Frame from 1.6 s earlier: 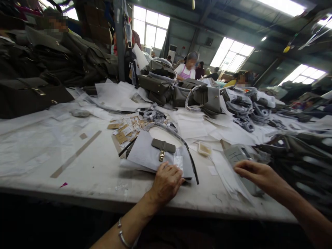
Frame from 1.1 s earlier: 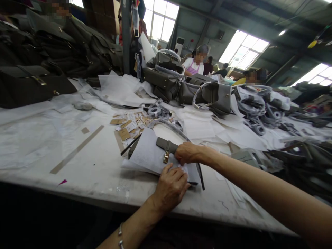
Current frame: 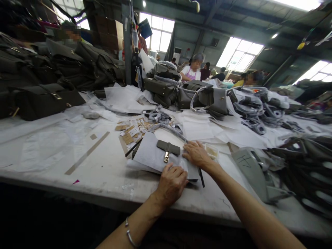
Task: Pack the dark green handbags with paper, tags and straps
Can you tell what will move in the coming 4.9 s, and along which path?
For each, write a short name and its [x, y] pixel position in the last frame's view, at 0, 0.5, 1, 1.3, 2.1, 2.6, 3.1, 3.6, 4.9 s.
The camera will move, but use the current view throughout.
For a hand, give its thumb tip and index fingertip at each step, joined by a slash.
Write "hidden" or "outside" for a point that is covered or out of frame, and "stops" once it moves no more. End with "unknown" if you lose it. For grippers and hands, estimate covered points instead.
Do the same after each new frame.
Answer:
dark green handbag wrapped in white paper: [163, 154] [161, 155] [165, 156] [169, 157] [175, 160] [176, 160] [175, 161] [179, 159] [174, 158]
left hand: [187, 180]/[188, 176] [187, 180]/[187, 177] [162, 176]/[168, 166] [150, 169]/[157, 163] [154, 176]/[160, 170] [156, 177]/[159, 172] [156, 179]/[159, 171] [155, 172]/[160, 167] [152, 175]/[162, 167]
right hand: [184, 155]/[183, 152] [181, 160]/[177, 159] [171, 172]/[166, 164] [173, 178]/[170, 166] [169, 176]/[160, 167] [168, 175]/[159, 168] [168, 174]/[160, 167] [166, 171]/[162, 160] [219, 155]/[218, 152]

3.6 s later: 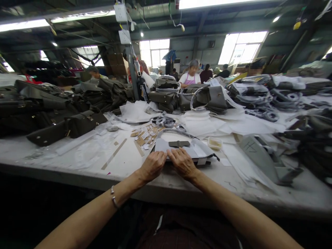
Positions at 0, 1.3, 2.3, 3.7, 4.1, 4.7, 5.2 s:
dark green handbag wrapped in white paper: [181, 149] [177, 148] [176, 151] [170, 151] [170, 149] [169, 142] [172, 142]
clear tape strip: hidden hidden [250, 171] [165, 158] [161, 152] [149, 149] [148, 147]
left hand: [162, 161]/[166, 157] [160, 163]/[166, 156] [159, 163]/[164, 158] [157, 162]/[161, 153] [157, 162]/[162, 156] [149, 158]/[149, 150] [149, 157]/[148, 149]
right hand: [171, 160]/[167, 152] [221, 144]/[220, 142] [253, 164]/[253, 168] [163, 136]/[163, 134] [161, 129]/[160, 122] unknown

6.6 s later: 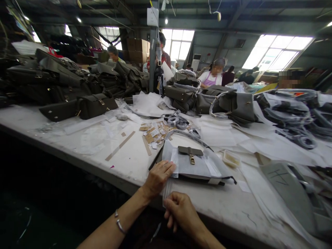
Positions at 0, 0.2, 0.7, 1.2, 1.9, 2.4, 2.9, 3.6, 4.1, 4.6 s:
clear tape strip: [169, 183] [171, 183] [174, 179] [174, 166] [174, 168] [174, 163] [174, 161] stops
left hand: [169, 173]/[176, 167] [169, 173]/[176, 167] [170, 181]/[177, 169] [171, 177]/[177, 171] [176, 180]/[176, 175] [173, 167]/[172, 174] [172, 174]/[173, 172] [181, 183]/[181, 173] [179, 180]/[181, 172] [172, 182]/[180, 175]
right hand: [162, 197]/[166, 205] [169, 198]/[173, 208] [172, 185]/[177, 194] [184, 173]/[174, 167] [179, 178]/[175, 179] [177, 165]/[179, 170] [175, 166]/[176, 168] [175, 164]/[177, 165] [213, 146]/[212, 146] [329, 197]/outside

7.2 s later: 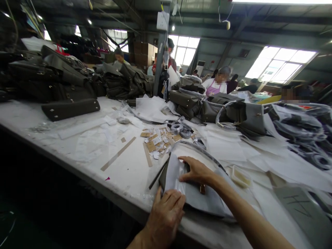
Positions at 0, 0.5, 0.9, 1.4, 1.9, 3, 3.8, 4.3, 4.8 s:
dark green handbag wrapped in white paper: [197, 188] [199, 197] [201, 196] [200, 198] [203, 200] [203, 200] [203, 200] [203, 197] [204, 201]
brown hang tag with string: hidden hidden [156, 149] [152, 138] [162, 141] [191, 186] [204, 173] [210, 154] hidden
clear tape strip: [181, 178] hidden hidden hidden [185, 197] stops
left hand: [184, 210]/[187, 197] [185, 222]/[188, 219] [155, 154]/[156, 150] [145, 139]/[144, 142] [157, 140]/[154, 147] [168, 159]/[164, 149] [205, 168]/[204, 179] [179, 145]/[180, 149] [174, 156]/[177, 154]
right hand: [180, 181]/[178, 158] [173, 185]/[172, 166] [173, 185]/[172, 166] [172, 185]/[172, 166] [169, 172]/[167, 161] [196, 171]/[194, 172] [208, 175]/[206, 175] [221, 137]/[223, 148] [178, 161]/[181, 161]

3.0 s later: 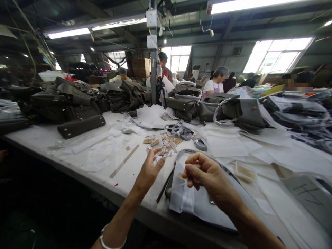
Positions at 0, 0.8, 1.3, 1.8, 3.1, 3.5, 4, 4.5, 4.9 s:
dark green handbag wrapped in white paper: [205, 195] [205, 195] [207, 194] [211, 200] [210, 200] [211, 200] [209, 198] stops
brown hang tag with string: [183, 177] [196, 165] [196, 145] hidden hidden hidden [179, 151] [172, 153] [176, 154]
left hand: [166, 158]/[163, 151] [198, 162]/[199, 173] [178, 147]/[181, 150] [177, 158]/[180, 156] [176, 155]/[175, 157] [177, 153]/[174, 156] [177, 150]/[175, 154] [174, 146]/[176, 150] [175, 153]/[180, 151]
right hand: [185, 163]/[187, 166] [200, 167]/[201, 169] [210, 133]/[213, 143] [181, 162]/[183, 162] [188, 169]/[190, 166] [190, 167]/[189, 165] [184, 152]/[188, 153] [173, 155]/[177, 158] [176, 152]/[179, 154]

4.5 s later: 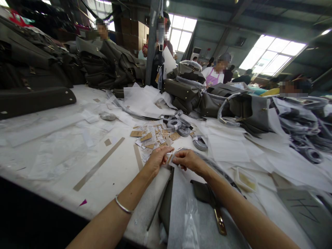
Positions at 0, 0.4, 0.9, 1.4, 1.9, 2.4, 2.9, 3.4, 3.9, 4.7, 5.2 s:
coiled strap in plastic wrap: [200, 143] [200, 143] [200, 143] [200, 143] [200, 143] [198, 143] [184, 171] [179, 167] stops
brown hang tag with string: [170, 158] [175, 160] [171, 152] [171, 158] [158, 173] [155, 182] stops
small white paper strip: hidden hidden hidden hidden hidden hidden hidden hidden [169, 141] [175, 139] [174, 146]
left hand: [173, 147]/[174, 151] [172, 157]/[180, 154] [168, 147]/[167, 153] [174, 148]/[169, 153] [170, 149]/[166, 152] [168, 163]/[172, 158] [168, 161]/[173, 158] [170, 161]/[174, 162] [173, 160]/[174, 161] [168, 151]/[170, 154] [173, 152]/[173, 155]
right hand: [171, 160]/[174, 162] [175, 157]/[177, 157] [174, 152]/[174, 155] [176, 160]/[174, 159] [202, 138]/[193, 136] [201, 136]/[196, 133] [186, 164]/[183, 162] [182, 160]/[181, 157] [169, 149]/[170, 144] [177, 144]/[176, 146] [177, 152]/[175, 151]

